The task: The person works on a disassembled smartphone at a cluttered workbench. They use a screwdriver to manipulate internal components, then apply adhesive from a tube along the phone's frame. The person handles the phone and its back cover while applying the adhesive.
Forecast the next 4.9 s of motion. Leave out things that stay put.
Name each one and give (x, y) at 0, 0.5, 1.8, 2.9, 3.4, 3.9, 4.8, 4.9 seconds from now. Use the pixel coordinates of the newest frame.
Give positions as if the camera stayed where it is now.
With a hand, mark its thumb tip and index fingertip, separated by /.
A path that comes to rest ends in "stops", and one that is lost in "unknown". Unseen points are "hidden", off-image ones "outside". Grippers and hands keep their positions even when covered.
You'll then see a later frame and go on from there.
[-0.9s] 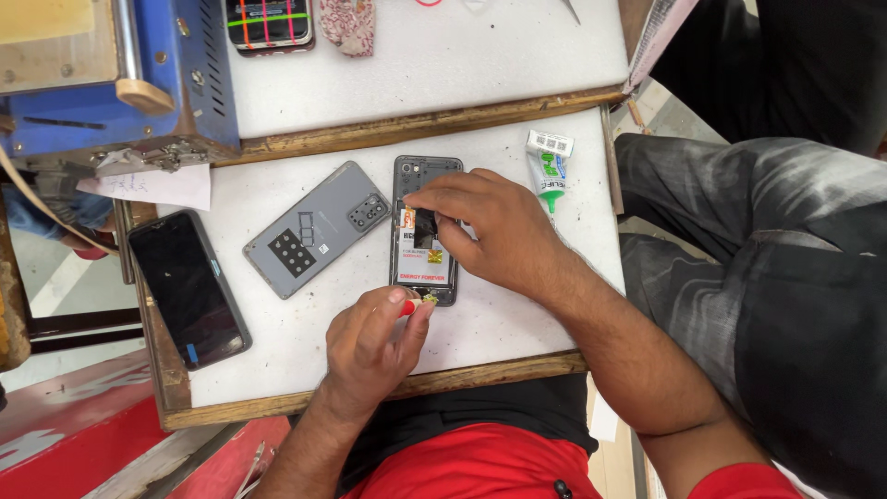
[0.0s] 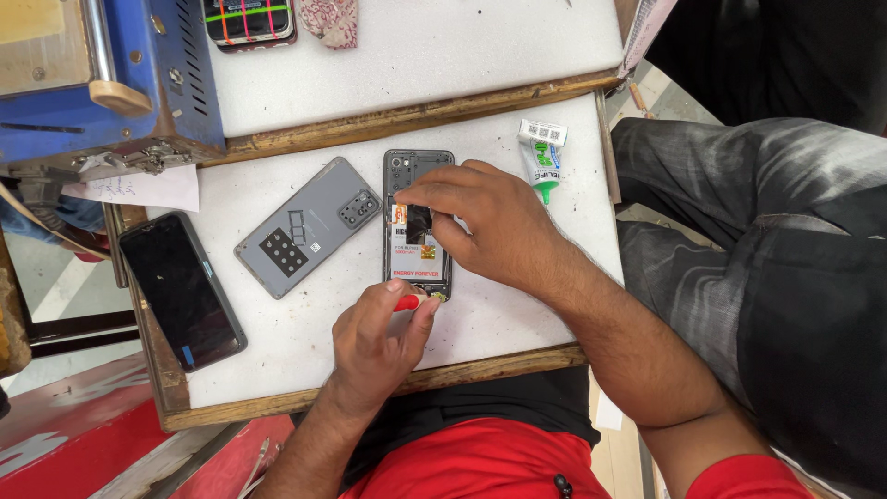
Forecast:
red-handled screwdriver: (410, 301) (441, 309) hidden (404, 281) (315, 275) (313, 289) (326, 286) (330, 285)
left hand: (434, 302)/(394, 284) (441, 324)/(464, 310) (460, 319)/(485, 297) (424, 286)/(402, 252) (342, 274)/(260, 248) (342, 284)/(254, 270) (361, 275)/(278, 265) (362, 276)/(282, 262)
right hand: (443, 217)/(404, 197) (442, 216)/(404, 196) (484, 178)/(443, 170) (461, 209)/(418, 198) (401, 280)/(386, 257) (403, 280)/(400, 267) (404, 277)/(403, 259) (405, 277)/(404, 259)

